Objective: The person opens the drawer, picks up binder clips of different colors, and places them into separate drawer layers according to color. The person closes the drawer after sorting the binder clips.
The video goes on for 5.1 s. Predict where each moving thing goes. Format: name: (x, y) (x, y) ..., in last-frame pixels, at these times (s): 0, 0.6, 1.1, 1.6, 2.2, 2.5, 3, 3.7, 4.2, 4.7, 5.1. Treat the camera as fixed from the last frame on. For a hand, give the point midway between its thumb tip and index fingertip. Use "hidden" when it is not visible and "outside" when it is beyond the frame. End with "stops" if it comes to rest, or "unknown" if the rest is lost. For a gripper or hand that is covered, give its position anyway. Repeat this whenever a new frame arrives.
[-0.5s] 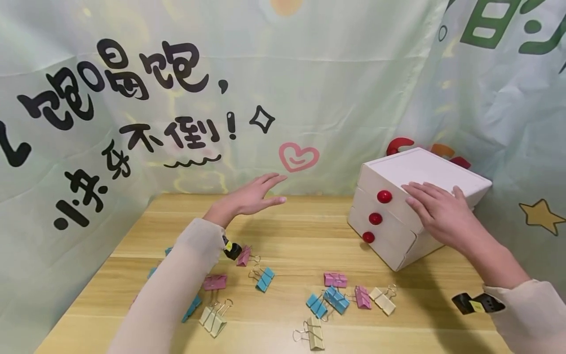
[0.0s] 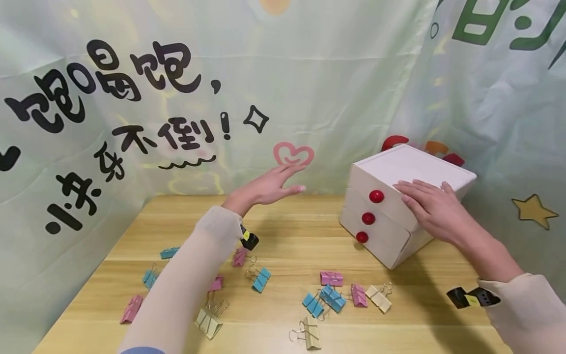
white three-drawer box with red knobs: (404, 205) (386, 203) (368, 204) (362, 205) (353, 204) (349, 203) (336, 202) (326, 200) (324, 200) (321, 203) (314, 203)
white drawer with red knob: (381, 196) (368, 199) (355, 201) (351, 202) (346, 204) (343, 204) (333, 205) (324, 206) (322, 208) (319, 207) (313, 207)
left hand: (311, 176) (333, 170) (348, 173) (349, 176) (342, 180) (338, 180) (325, 179) (313, 182) (311, 184) (308, 183) (300, 182)
right hand: (404, 195) (394, 197) (379, 198) (378, 195) (375, 196) (371, 194) (359, 192) (349, 191) (346, 192) (344, 192) (337, 190)

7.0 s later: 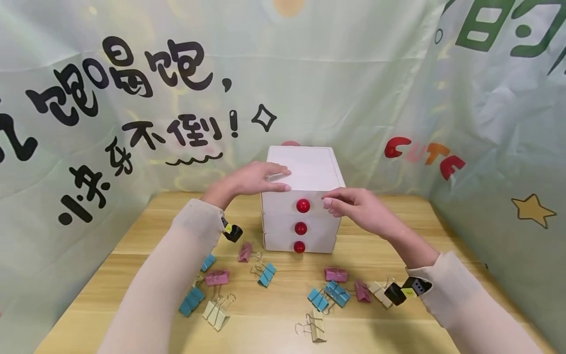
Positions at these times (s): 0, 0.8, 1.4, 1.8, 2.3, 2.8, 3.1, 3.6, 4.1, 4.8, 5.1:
white drawer with red knob: (303, 203) (303, 203) (303, 204) (304, 207) (306, 217) (307, 225) stops
right hand: (329, 203) (315, 207) (306, 203) (308, 208) (309, 220) (308, 231) (311, 239) (329, 247) (352, 254) (372, 277) (372, 284)

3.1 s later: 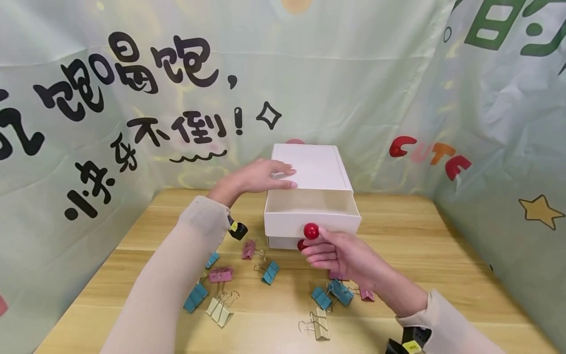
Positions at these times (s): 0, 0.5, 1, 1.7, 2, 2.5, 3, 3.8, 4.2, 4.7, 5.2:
pink binder clip: (366, 293) (366, 293) (366, 293) (366, 293) (366, 293) (366, 293) (366, 290) (375, 277) (378, 258) (380, 235) (382, 206)
right hand: (316, 237) (334, 246) (357, 253) (377, 277) (376, 284) (370, 292) (369, 291) (378, 277) (382, 260) (385, 241) (387, 211)

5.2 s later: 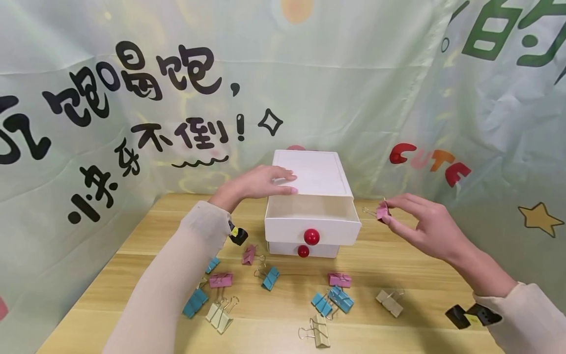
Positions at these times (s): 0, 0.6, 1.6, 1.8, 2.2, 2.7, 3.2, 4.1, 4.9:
pink binder clip: (382, 211) (352, 202) (322, 213) stops
pink binder clip: (341, 280) (341, 280) (341, 280) (341, 280) (341, 280) (341, 280) (341, 280) (339, 280) (361, 287)
right hand: (387, 216) (359, 203) (333, 211) (342, 208) (364, 208) (374, 237) (365, 259) (346, 284) (362, 286)

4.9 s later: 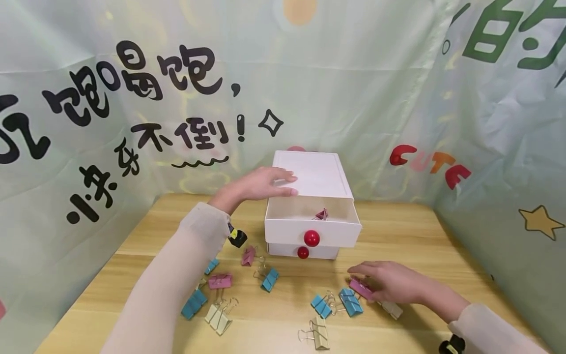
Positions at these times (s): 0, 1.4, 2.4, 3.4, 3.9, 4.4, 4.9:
pink binder clip: (361, 289) (377, 276) (372, 266) (380, 263) (389, 255) (397, 234) (390, 215)
blue binder clip: (351, 302) (353, 285) (346, 283) (351, 273) stops
right hand: (362, 287) (372, 280) (371, 269) (378, 265) (385, 256) (395, 236) (390, 218)

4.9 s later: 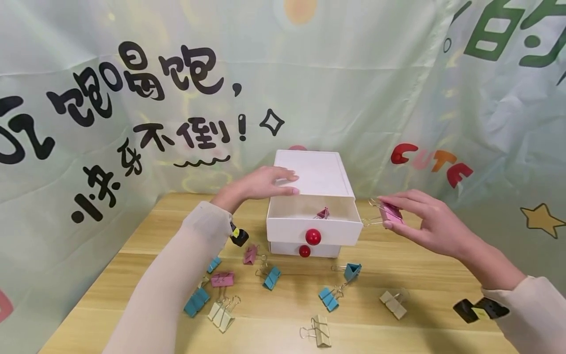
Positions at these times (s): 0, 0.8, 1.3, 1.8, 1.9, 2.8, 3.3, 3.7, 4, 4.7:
pink binder clip: (391, 213) (359, 198) (338, 219) stops
right hand: (391, 217) (359, 203) (345, 210) (349, 201) (349, 197) (342, 187) (332, 190) stops

